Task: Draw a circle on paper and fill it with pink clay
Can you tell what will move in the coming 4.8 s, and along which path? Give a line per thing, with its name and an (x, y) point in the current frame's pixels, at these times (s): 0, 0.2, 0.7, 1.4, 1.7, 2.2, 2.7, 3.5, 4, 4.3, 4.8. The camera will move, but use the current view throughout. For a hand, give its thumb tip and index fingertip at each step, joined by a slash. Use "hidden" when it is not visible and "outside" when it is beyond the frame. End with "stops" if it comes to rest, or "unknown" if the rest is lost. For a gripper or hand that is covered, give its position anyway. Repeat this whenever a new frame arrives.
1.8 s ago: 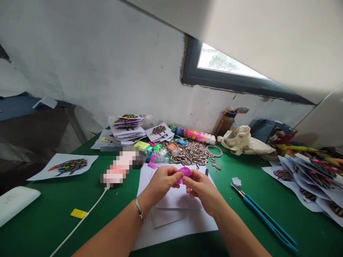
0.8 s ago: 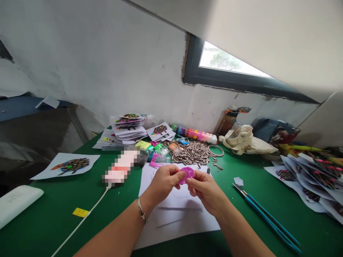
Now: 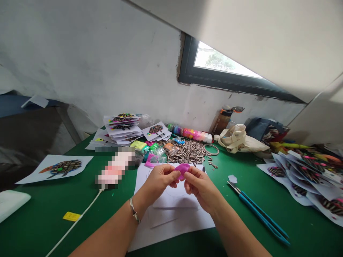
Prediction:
pink clay: (183, 171) (182, 171) (184, 174) (185, 179) (184, 175) (186, 180) (185, 180) (184, 177) (185, 177) (182, 172) (182, 172)
left hand: (183, 171)/(180, 178) (181, 171)/(178, 179) (183, 173)/(178, 182) (184, 173)/(182, 184) (184, 175)/(183, 181) (185, 184)/(183, 189) (185, 176)/(182, 185) (184, 175)/(177, 185) stops
right hand: (183, 174)/(181, 173) (186, 173)/(188, 178) (187, 172)/(186, 180) (184, 176)/(184, 179) (185, 173)/(185, 174) (182, 176)/(183, 181) (185, 172)/(184, 181) (188, 169)/(187, 180) (188, 169)/(189, 180) (186, 173)/(183, 174) (183, 176)/(181, 172)

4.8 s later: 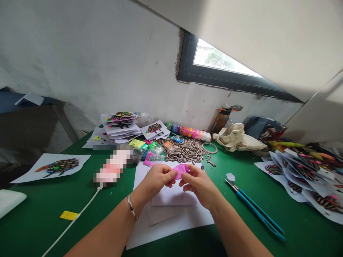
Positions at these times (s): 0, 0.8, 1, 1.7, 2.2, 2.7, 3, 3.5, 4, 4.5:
pink clay: (181, 171) (179, 176) (177, 178) (176, 179) (176, 182) (174, 184) (174, 182) (171, 183) (172, 185) (173, 185)
left hand: (181, 171)/(176, 181) (178, 173)/(171, 186) (172, 176)/(167, 187) (170, 177)/(165, 187) (170, 179)/(172, 183) (163, 177)/(165, 178) (162, 178)/(164, 183) (161, 177)/(163, 183) (164, 181)/(165, 177) (162, 182)/(165, 177)
right hand: (181, 174)/(179, 170) (182, 172)/(182, 171) (180, 174)/(180, 175) (182, 174)/(181, 180) (182, 176)/(181, 183) (180, 180)/(180, 186) (178, 178)/(178, 183) (176, 180)/(175, 184) (177, 181)/(177, 187) (179, 178)/(179, 185)

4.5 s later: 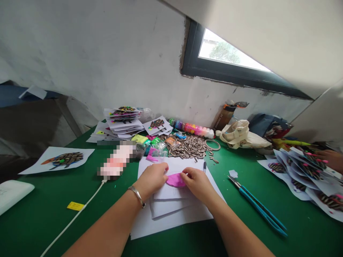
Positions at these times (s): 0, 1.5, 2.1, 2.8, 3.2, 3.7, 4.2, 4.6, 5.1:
right hand: (182, 173)/(182, 180) (193, 181)/(184, 182) (189, 184)/(183, 188) (186, 182)/(185, 184) (183, 180)/(184, 183) (182, 179)/(183, 182) (184, 179)/(185, 182) (184, 180)/(186, 182) (183, 177)/(186, 182)

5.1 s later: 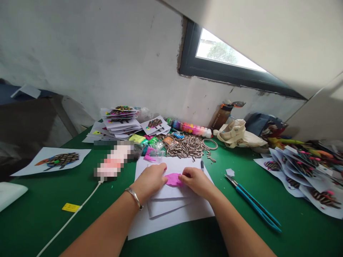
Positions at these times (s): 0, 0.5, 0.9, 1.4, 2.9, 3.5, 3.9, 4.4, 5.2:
right hand: (181, 176)/(184, 181) (179, 185)/(170, 188) (175, 188)/(169, 191) (170, 194)/(166, 188) (175, 199)/(171, 191) (179, 198)/(175, 196) (182, 193)/(178, 191) (185, 195)/(180, 192) (188, 185)/(186, 183)

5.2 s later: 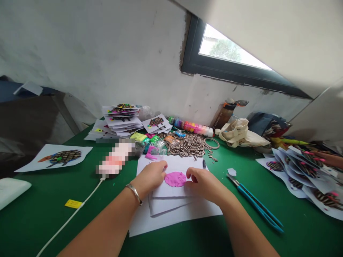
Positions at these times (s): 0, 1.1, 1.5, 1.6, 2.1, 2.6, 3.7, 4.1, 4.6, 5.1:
right hand: (189, 184)/(187, 182) (185, 178)/(188, 182) (185, 177)/(188, 181) (185, 177)/(188, 181) (184, 168)/(189, 177) (184, 166)/(189, 176) (185, 173)/(190, 178) (185, 175)/(189, 178) (187, 173)/(189, 178) (185, 171)/(189, 176)

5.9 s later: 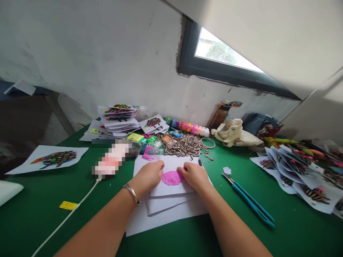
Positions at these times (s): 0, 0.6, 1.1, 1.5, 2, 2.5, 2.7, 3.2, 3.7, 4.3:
right hand: (180, 168)/(184, 173) (182, 165)/(185, 173) (183, 167)/(186, 175) (183, 170)/(186, 175) (184, 172)/(187, 177) (184, 172)/(187, 176) (182, 169)/(185, 172) (177, 168)/(178, 167) (177, 169)/(179, 168) (179, 164)/(181, 169)

